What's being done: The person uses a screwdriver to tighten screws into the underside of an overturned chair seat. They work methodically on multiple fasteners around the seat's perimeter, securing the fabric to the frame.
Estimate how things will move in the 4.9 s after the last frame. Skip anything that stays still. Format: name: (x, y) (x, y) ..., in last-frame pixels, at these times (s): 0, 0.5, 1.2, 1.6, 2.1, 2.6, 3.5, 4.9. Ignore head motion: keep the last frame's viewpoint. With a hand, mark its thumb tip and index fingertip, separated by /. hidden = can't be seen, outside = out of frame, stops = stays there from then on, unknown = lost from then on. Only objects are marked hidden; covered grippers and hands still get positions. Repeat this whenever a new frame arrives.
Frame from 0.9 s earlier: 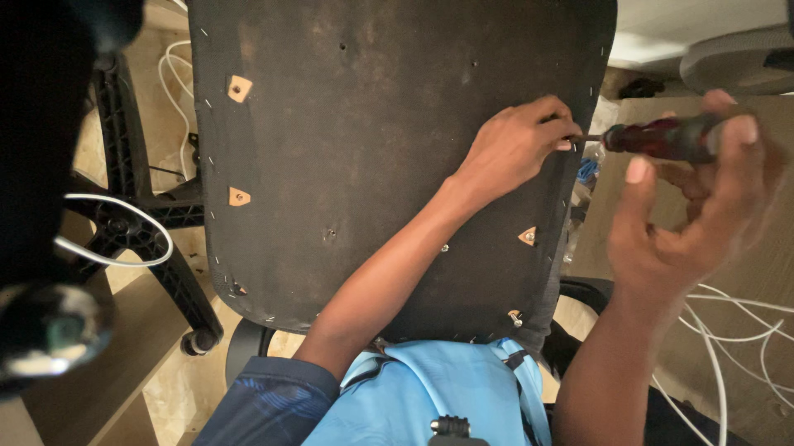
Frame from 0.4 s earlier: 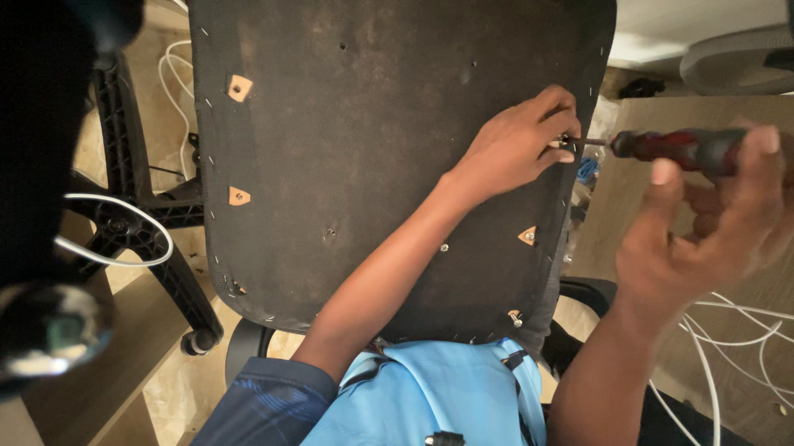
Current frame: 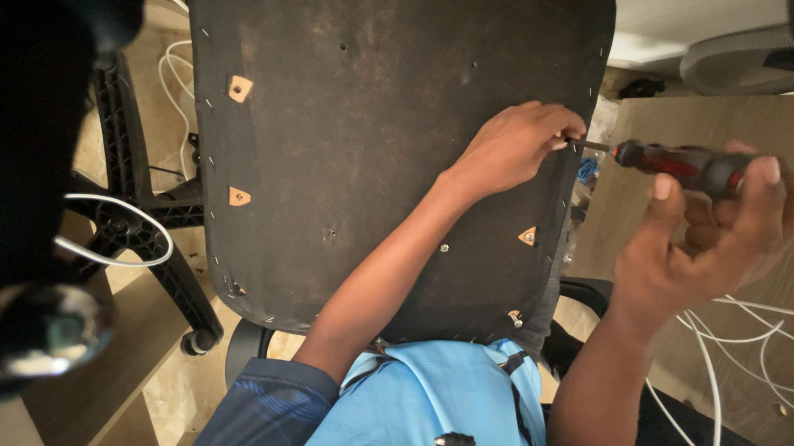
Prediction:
red and black screwdriver: (672, 164) (676, 166) (669, 161) (670, 159) (664, 159) (666, 160) (656, 151) (661, 165)
right hand: (657, 196)/(757, 179) (658, 184)/(772, 176) (654, 189)/(761, 168) (649, 181)/(755, 172) (641, 184)/(737, 171) (657, 195)/(744, 169) (641, 176)/(730, 159) (643, 182)/(739, 175)

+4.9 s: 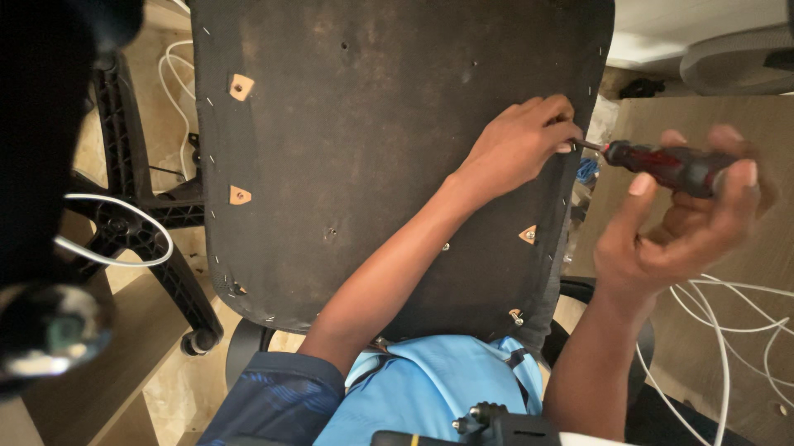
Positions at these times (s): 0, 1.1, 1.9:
left hand: (568, 148)/(577, 136) (568, 144)/(586, 116) (569, 152)/(576, 136)
right hand: (641, 180)/(735, 173) (662, 180)/(777, 184) (656, 179)/(758, 166)

